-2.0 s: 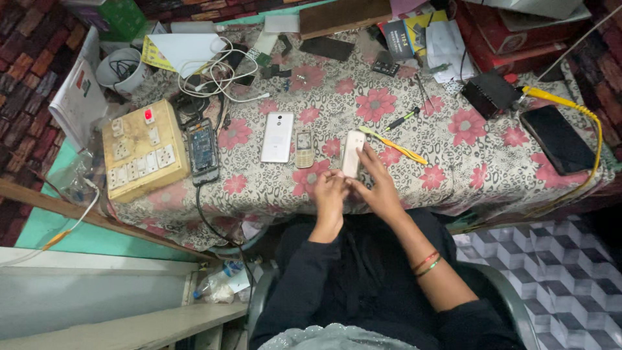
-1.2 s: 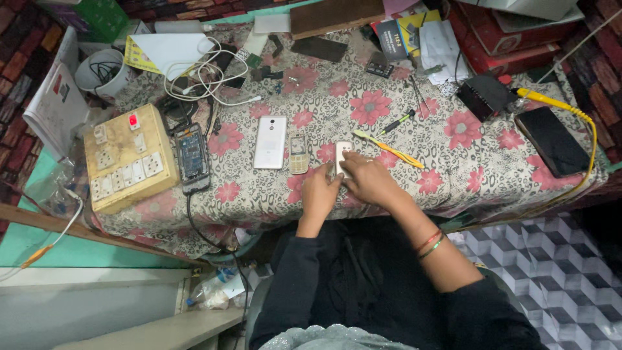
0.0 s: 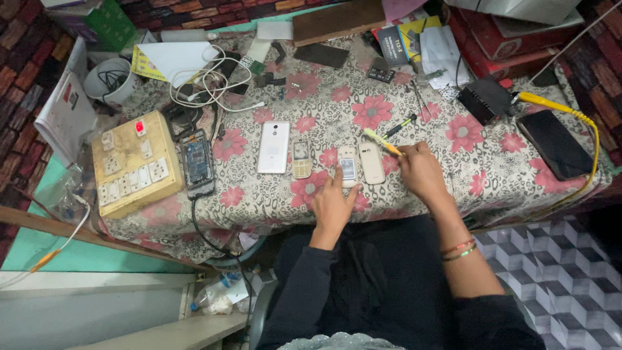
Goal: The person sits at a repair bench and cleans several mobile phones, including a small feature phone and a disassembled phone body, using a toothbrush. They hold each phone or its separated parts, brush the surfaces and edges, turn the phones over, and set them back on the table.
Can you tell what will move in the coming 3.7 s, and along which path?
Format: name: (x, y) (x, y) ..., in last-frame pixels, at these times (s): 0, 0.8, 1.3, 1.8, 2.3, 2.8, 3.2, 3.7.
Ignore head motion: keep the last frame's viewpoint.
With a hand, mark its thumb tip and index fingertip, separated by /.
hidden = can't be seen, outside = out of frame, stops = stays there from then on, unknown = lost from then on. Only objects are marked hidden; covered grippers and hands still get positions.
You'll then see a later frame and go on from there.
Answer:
yellow-orange toothbrush: (394, 150) (384, 167) (375, 167) (383, 187) (375, 191) (376, 199) (368, 211) hidden
left hand: (360, 187)/(338, 165) (362, 185)/(340, 165) (361, 184)/(337, 165) (360, 194)/(343, 165) (360, 197)/(347, 167) (358, 196)/(346, 168) (352, 202)/(346, 177) unknown
right hand: (399, 158)/(398, 149) (393, 171)/(387, 163) (385, 170)/(376, 163) (397, 188)/(385, 179) (393, 198)/(380, 186) (390, 210)/(383, 195) (378, 226)/(378, 211) (393, 228)/(397, 231)

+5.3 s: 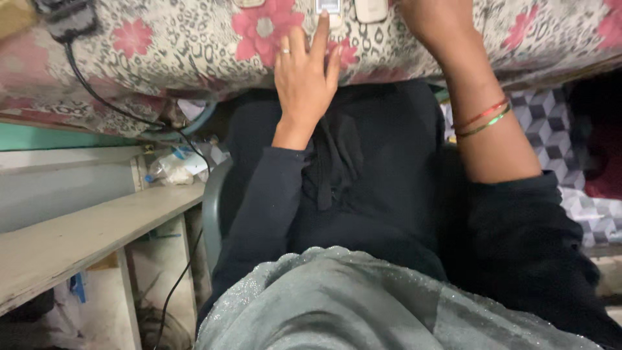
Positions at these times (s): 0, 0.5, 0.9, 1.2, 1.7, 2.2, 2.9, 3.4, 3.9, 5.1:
small white feature phone body: (329, 6) outside outside (325, 10) (331, 15) (332, 8) stops
yellow-orange toothbrush: hidden outside (370, 5) (369, 17) (365, 16) outside (377, 20) (384, 26) (381, 33) (364, 9)
left hand: (339, 50)/(324, 13) (333, 60)/(319, 21) (325, 65)/(320, 23) (319, 79)/(319, 39) (321, 83)/(332, 47) (320, 79)/(333, 42) (327, 86)/(333, 41) (326, 83)/(331, 40) (320, 75)/(323, 31) (321, 79)/(328, 33)

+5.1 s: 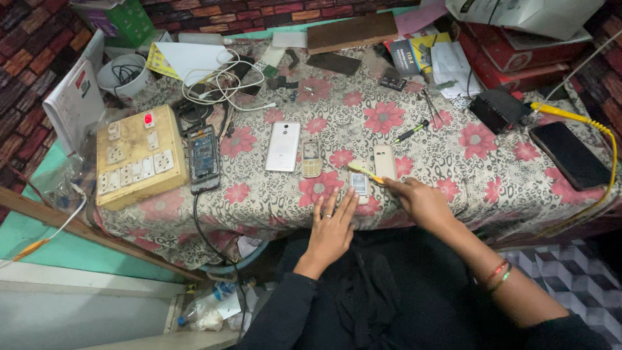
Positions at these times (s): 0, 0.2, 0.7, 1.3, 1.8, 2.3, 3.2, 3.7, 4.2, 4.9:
yellow-orange toothbrush: (381, 181) (383, 176) (388, 165) (380, 162) (402, 153) (394, 201) (404, 203) (399, 199) (393, 167) (394, 160)
right hand: (398, 198)/(385, 179) (396, 192)/(386, 176) (403, 174)/(393, 163) (392, 164)/(381, 157) (417, 158)/(408, 151) (411, 212)/(398, 199) (424, 212)/(411, 200) (419, 209)/(405, 195) (409, 183)/(398, 169) (404, 172)/(399, 161)

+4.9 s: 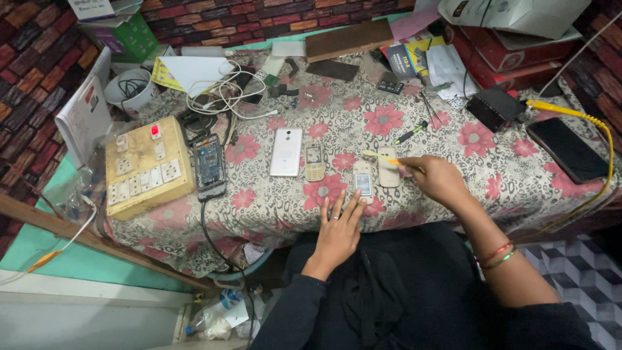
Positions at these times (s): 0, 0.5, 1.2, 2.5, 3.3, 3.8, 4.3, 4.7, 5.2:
yellow-orange toothbrush: (396, 161) (386, 170) (396, 177) (409, 198) (398, 182) (386, 160) (407, 162) (422, 160) (414, 167)
gold keypad phone: (314, 162) (314, 162) (314, 162) (314, 162) (314, 162) (314, 162) (314, 162) (311, 159) (313, 184)
left hand: (358, 228)/(363, 199) (359, 228)/(366, 199) (358, 230)/(367, 199) (357, 221)/(358, 191) (357, 222)/(360, 191) (360, 221)/(364, 190) (359, 220)/(355, 188) (317, 167)/(298, 154) (318, 190)/(311, 180)
right hand: (406, 174)/(400, 163) (399, 174)/(391, 165) (412, 185)/(403, 174) (430, 205)/(414, 194) (419, 190)/(405, 181) (403, 163)/(393, 157) (422, 177)/(413, 162) (433, 182)/(423, 166) (421, 178)/(419, 162)

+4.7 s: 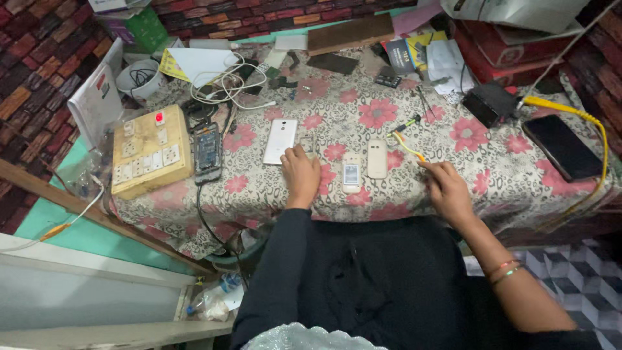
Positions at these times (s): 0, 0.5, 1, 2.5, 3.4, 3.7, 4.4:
yellow-orange toothbrush: (420, 157) (412, 163) (381, 221) (368, 242) (383, 251) (387, 251) (381, 243)
gold keypad phone: (307, 150) (307, 174) (347, 227) (332, 227) (340, 230) stops
left hand: (317, 159)/(299, 146) (316, 182)/(310, 172) (354, 236)/(353, 222) (320, 216)/(339, 209) (327, 222)/(346, 212) stops
right hand: (430, 179)/(420, 162) (418, 174)/(417, 158) (404, 227)/(395, 214) (389, 249)/(381, 241) (407, 256)/(398, 248) (410, 254)/(400, 246) (401, 248)/(392, 240)

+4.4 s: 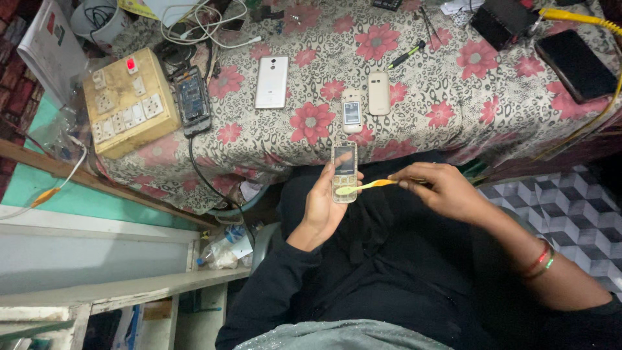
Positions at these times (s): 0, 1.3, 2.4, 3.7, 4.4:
left hand: (328, 166)/(348, 156) (323, 163)/(344, 152) (316, 161)/(335, 148) (329, 166)/(348, 156) (332, 169)/(357, 167)

